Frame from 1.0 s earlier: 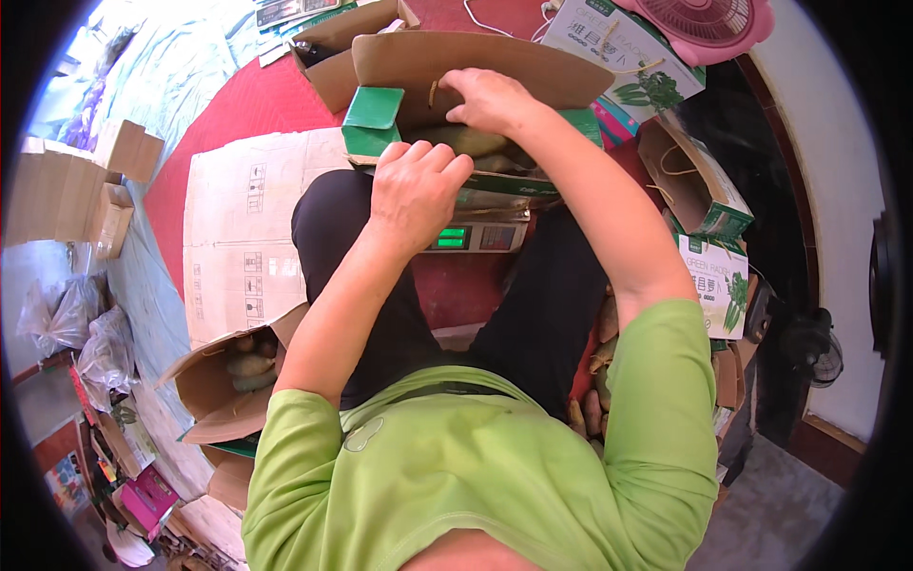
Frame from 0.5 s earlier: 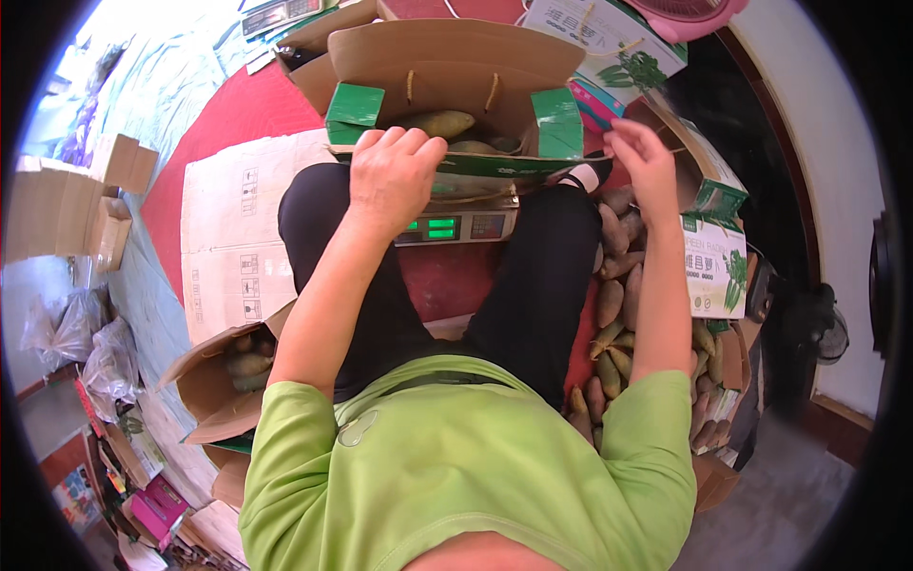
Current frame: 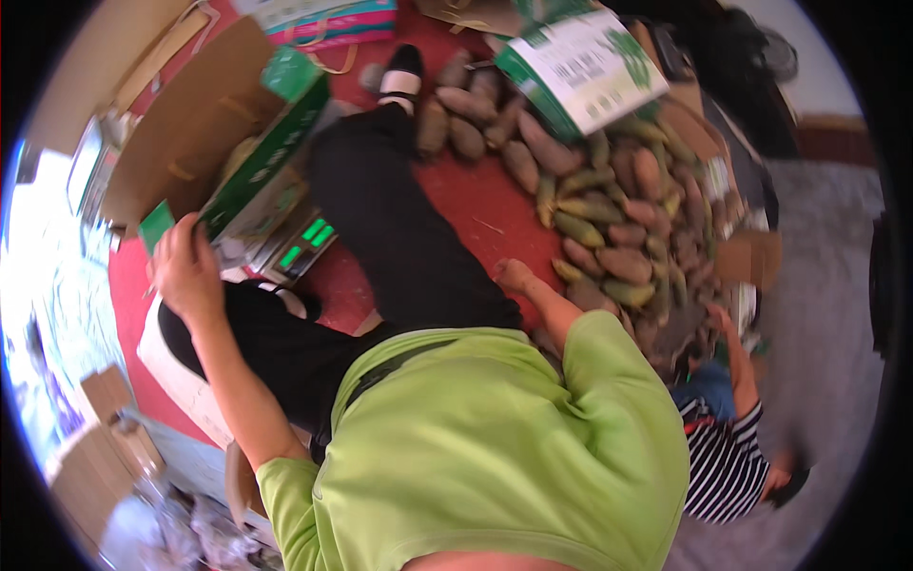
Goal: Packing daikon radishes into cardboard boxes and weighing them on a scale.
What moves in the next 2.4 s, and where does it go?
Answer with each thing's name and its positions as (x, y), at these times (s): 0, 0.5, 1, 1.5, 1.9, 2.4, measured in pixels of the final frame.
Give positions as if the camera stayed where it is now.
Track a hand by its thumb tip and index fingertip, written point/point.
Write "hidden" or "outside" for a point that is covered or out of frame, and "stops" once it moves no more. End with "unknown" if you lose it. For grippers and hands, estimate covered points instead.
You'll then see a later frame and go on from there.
left hand: (199, 226)/(194, 215) (191, 224)/(179, 214) (185, 220)/(172, 210) (184, 220)/(173, 211) (188, 223)/(177, 213) (199, 219)/(195, 212)
right hand: (496, 276)/(496, 268) (507, 309)/(507, 307) (560, 330)/(564, 323) (538, 344)/(536, 326) (538, 349)/(536, 328) (543, 343)/(545, 330)

